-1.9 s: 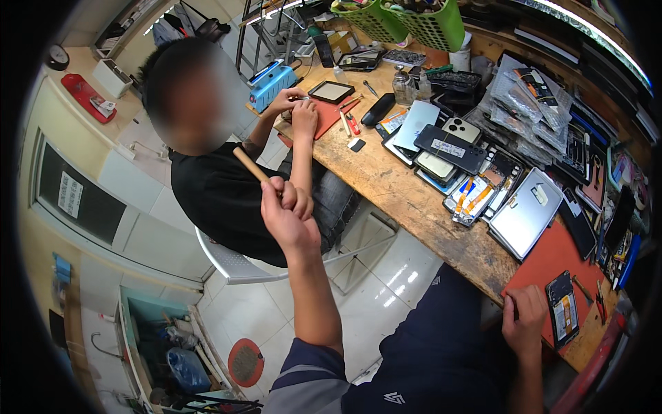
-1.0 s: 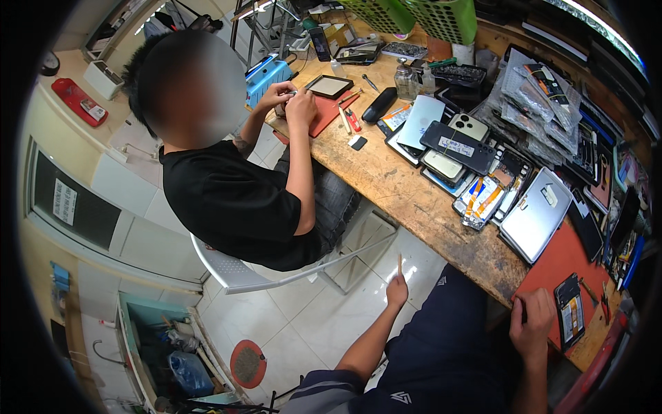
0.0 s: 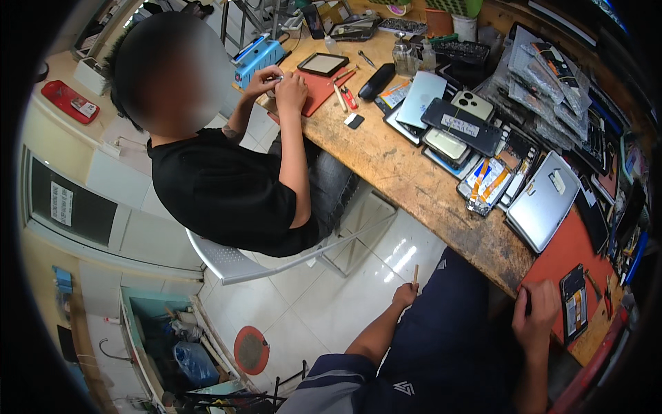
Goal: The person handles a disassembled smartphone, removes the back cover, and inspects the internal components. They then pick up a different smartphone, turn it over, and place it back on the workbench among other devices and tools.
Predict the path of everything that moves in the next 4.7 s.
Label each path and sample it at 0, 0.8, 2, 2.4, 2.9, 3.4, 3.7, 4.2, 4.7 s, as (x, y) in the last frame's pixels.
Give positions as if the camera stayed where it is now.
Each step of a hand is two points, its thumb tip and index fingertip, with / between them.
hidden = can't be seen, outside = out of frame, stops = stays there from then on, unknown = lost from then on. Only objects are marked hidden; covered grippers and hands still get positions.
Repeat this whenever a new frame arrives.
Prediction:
wooden-handled brush: (416, 278) (410, 285) (410, 287) (399, 291) (394, 287) (401, 287) (404, 284) (440, 283) (602, 301)
left hand: (419, 284)/(414, 292) (414, 294)/(408, 298) (414, 293)/(408, 298) (405, 295)/(401, 303) (402, 293)/(397, 299) (406, 295)/(401, 298) (410, 291)/(405, 293) (454, 297)/(448, 296) outside/(525, 413)
right hand: (524, 294)/(528, 291) (523, 294)/(527, 290) (524, 293)/(527, 290) (525, 293)/(528, 290) (530, 289)/(531, 287) (526, 292)/(529, 289) (521, 293)/(525, 290) (508, 312)/(517, 299) (590, 309)/(597, 299)

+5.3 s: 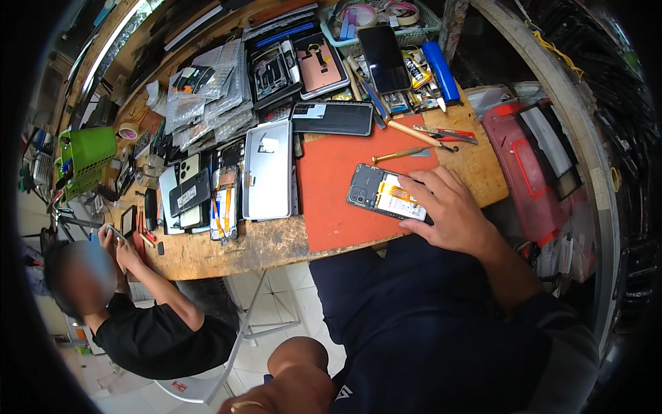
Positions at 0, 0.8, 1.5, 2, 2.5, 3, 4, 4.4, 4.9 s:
disassembled smartphone with exposed battery: (391, 195) (364, 196) stops
black smartphone in a case: (384, 60) (377, 49) (291, 59) (320, 98) (331, 101) (329, 104) stops
left hand: outside (279, 292)/(287, 297) (253, 49)/(277, 43) (289, 79)/(309, 94) (297, 82)/(317, 83) (297, 85)/(315, 91) (287, 85)/(304, 95) (286, 86)/(304, 92) (289, 84)/(309, 89)
right hand: (406, 226)/(407, 184) (369, 75)/(396, 47) (304, 98)/(311, 24) (343, 101)/(337, 73) (339, 108)/(343, 78) (345, 106)/(342, 82) (353, 106)/(343, 84) (348, 115)/(340, 84) (348, 115)/(341, 84)

